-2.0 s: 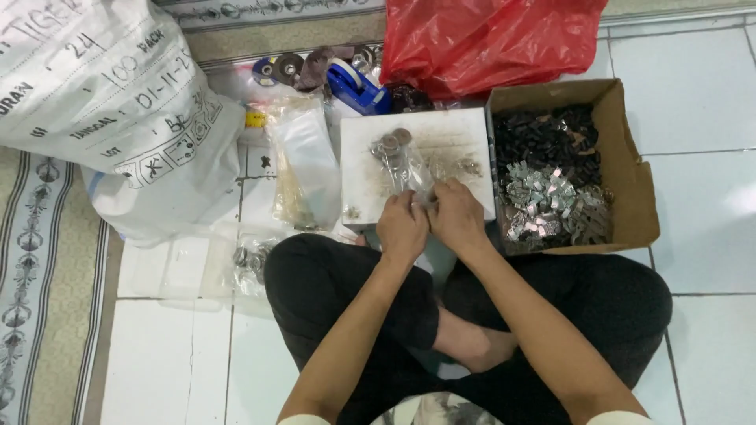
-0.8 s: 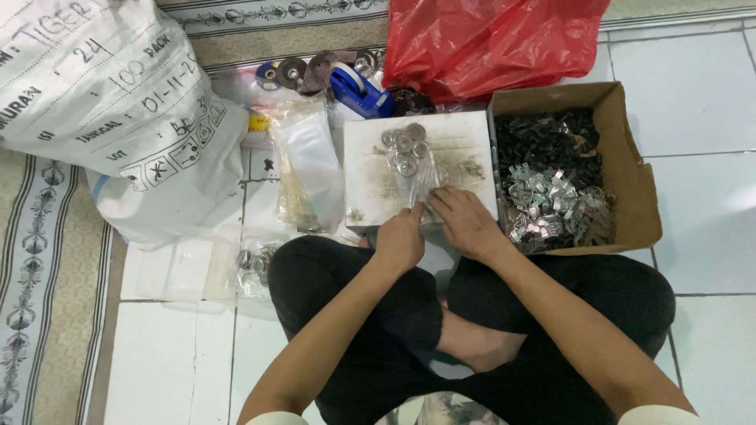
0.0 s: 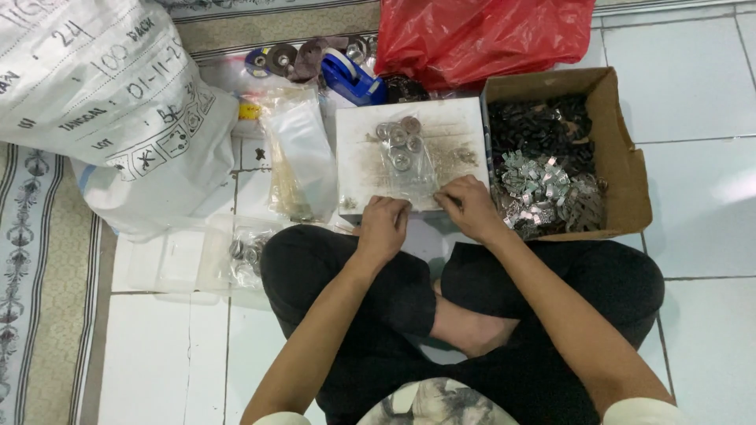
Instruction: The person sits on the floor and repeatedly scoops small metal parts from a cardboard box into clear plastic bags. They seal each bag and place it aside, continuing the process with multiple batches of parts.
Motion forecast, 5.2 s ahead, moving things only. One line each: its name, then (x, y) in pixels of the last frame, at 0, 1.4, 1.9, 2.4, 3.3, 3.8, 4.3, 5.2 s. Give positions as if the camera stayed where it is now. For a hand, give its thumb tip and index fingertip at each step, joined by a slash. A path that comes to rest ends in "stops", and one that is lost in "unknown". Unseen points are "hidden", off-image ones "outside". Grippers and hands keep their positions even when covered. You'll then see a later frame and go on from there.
clear plastic bag of round metal parts: (404, 156) (405, 150) (398, 142) (400, 148) (406, 152) (404, 150) (401, 144) (400, 142)
strip of clear tape: hidden hidden hidden hidden hidden (380, 86) (409, 91) (413, 146)
left hand: (405, 211)/(410, 208) (396, 169)/(395, 175) (414, 185)/(409, 164) (440, 193)/(419, 168) (442, 200)/(420, 166) (440, 199)/(420, 171) (436, 195)/(415, 165) (437, 201)/(415, 171)
right hand: (438, 196)/(437, 200) (423, 163)/(429, 164) (421, 156)/(428, 149) (372, 82)/(375, 76) (378, 87)/(378, 86) (383, 89)/(386, 78) (399, 94)/(406, 87) (402, 156)/(415, 146)

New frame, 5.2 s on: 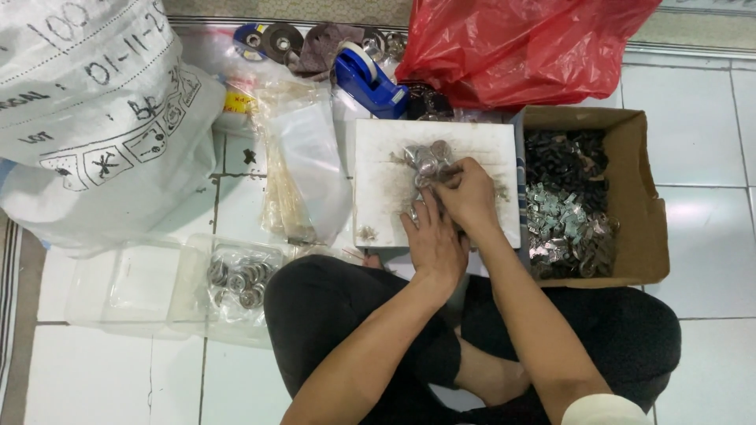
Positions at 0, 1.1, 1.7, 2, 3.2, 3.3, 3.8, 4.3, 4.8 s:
clear plastic bag of round metal parts: (429, 169) (426, 194) (440, 194) (444, 194) (433, 194) (426, 195) (425, 194) (402, 180) (226, 272)
left hand: (465, 238)/(443, 202) (400, 182)/(405, 178) (447, 187)/(432, 183) (438, 187)/(428, 186) (422, 191)/(394, 168) (407, 197)/(387, 194) (400, 194)/(392, 191) (353, 200)/(352, 185) (175, 325)/(156, 313)
right hand: (432, 186)/(445, 175) (460, 200)/(452, 188) (451, 186)/(459, 185) (472, 179)/(469, 178) (472, 197)/(484, 164) (466, 192)/(480, 184) (455, 190)/(459, 188) (421, 167)/(418, 159) (212, 256)/(196, 253)

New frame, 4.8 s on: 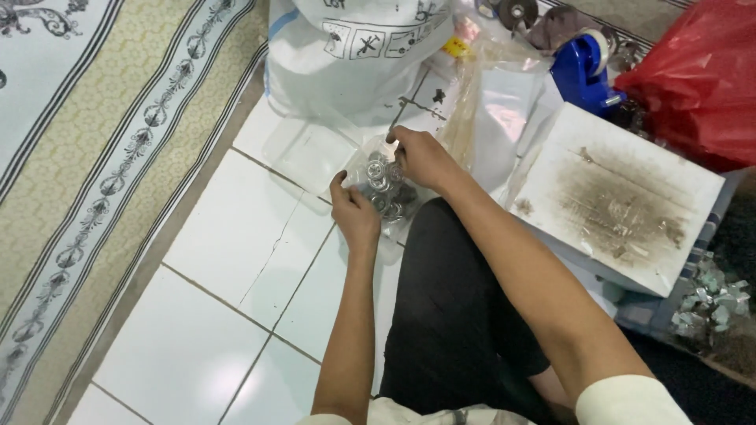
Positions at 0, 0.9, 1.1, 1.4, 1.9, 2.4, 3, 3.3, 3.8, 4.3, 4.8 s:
clear plastic bag of round metal parts: (382, 177) (406, 183) (394, 175) stops
bunch of flat silver metal pieces: hidden hidden hidden hidden hidden hidden hidden outside (673, 225) (631, 196) (629, 207)
left hand: (353, 190)/(344, 174) (427, 200)/(420, 170) (529, 200)/(526, 170) (647, 271)/(659, 258) (703, 341)/(682, 334) (694, 342)/(682, 335) (700, 341)/(691, 334) (707, 319)/(712, 313) (682, 222)/(670, 205) (632, 199)/(626, 188) (626, 196)/(617, 186)
right hand: (400, 153)/(389, 145) (461, 164)/(447, 150) (608, 212)/(603, 197) outside (722, 328)/(719, 319) (754, 345)/outside (749, 357)/(751, 359) outside (690, 232)/(688, 222) (638, 202)/(654, 186) (649, 201)/(657, 188)

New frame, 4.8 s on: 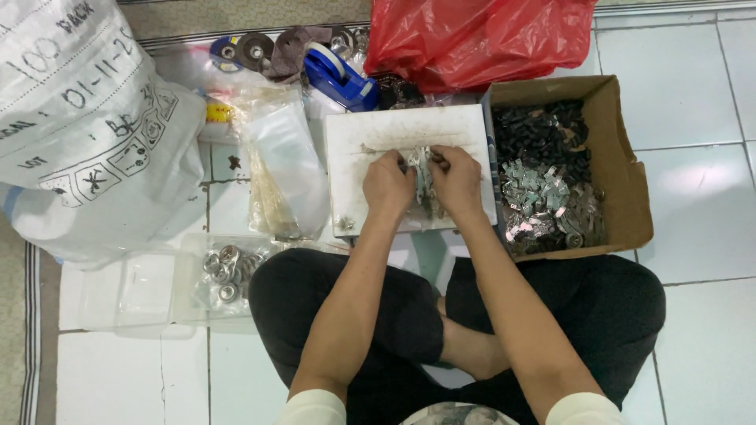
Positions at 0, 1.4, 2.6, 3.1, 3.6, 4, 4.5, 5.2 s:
bunch of flat silver metal pieces: (423, 175) (424, 172) (424, 172) (424, 172) (424, 172) (424, 172) (424, 172) (425, 157)
small bunch of flat silver metal pieces: hidden hidden hidden hidden hidden (534, 162) (423, 156) hidden
left hand: (410, 171)/(401, 166) (582, 223)/(578, 215) (410, 168)/(402, 168) (572, 214)/(581, 202) (574, 217)/(575, 214) (521, 174)/(521, 169) (412, 169)/(410, 161) (429, 181)/(423, 153)
right hand: (432, 162)/(432, 148) (617, 221)/(609, 224) (451, 165)/(446, 155) (603, 210)/(603, 210) (599, 219)/(599, 221) (535, 171)/(532, 167) (428, 164)/(431, 158) (431, 183)/(426, 156)

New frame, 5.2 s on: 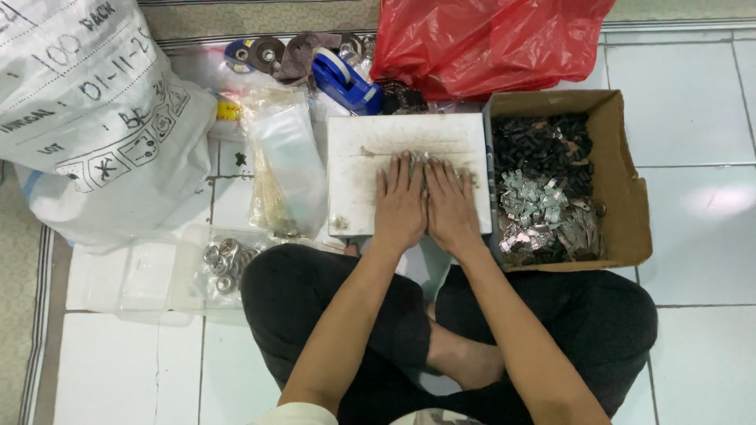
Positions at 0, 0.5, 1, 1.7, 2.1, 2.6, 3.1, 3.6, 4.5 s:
clear plastic bag: hidden hidden (279, 154) (348, 195) (384, 237) (393, 233) (416, 288) (411, 275) (362, 168)
left hand: (425, 189)/(421, 161) (350, 160)/(333, 153) (275, 181)/(265, 181) (342, 205)/(334, 166) (374, 225)/(364, 199) (370, 230)/(372, 219) (404, 269)/(399, 269) (401, 283)/(400, 282) (360, 199)/(371, 196)
right hand: (427, 192)/(424, 164) (424, 198)/(425, 163) (415, 201)/(429, 167) (423, 206)/(423, 183) (393, 257)/(393, 261) (439, 292)/(437, 285) (429, 276)/(446, 251) (426, 272)/(421, 269) (388, 194)/(390, 201)

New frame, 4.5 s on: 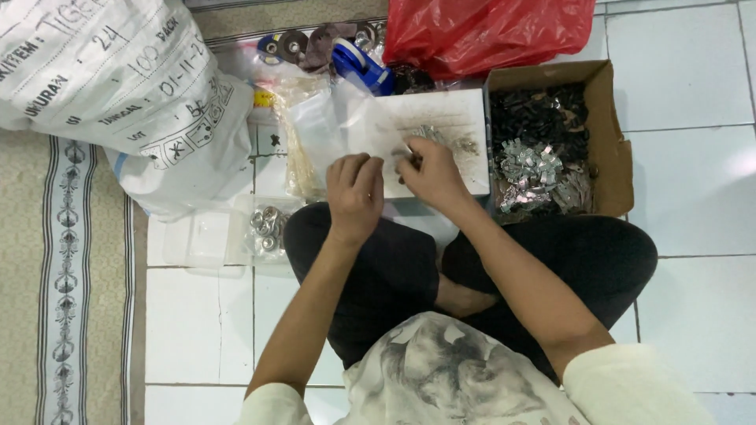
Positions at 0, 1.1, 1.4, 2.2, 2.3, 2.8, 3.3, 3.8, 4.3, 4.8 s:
bunch of flat silver metal pieces: (428, 135) (423, 144) (423, 145) (419, 147) (419, 147) (425, 142) (418, 142) (423, 149) (417, 151) (414, 160)
clear plastic bag: (376, 139) (331, 136) (365, 134) (381, 143) (380, 141) (383, 129) (382, 135) (398, 146) (403, 145) (406, 155)
left hand: (375, 163)/(382, 160) (384, 150)/(386, 147) (383, 151)/(385, 146) (393, 161)/(395, 155) (389, 156)/(390, 151) (406, 154)/(407, 152) (398, 149)/(398, 149) (385, 149)/(387, 145) (396, 158)/(397, 149) (395, 150)/(397, 145)
right hand: (397, 160)/(399, 165) (421, 154)/(436, 143) (426, 153)/(435, 145) (413, 169)/(422, 163) (411, 168)/(420, 163) (408, 160)/(412, 153) (404, 159)/(403, 146) (410, 162)/(441, 143) (425, 155)/(435, 147) (426, 150)/(435, 148)

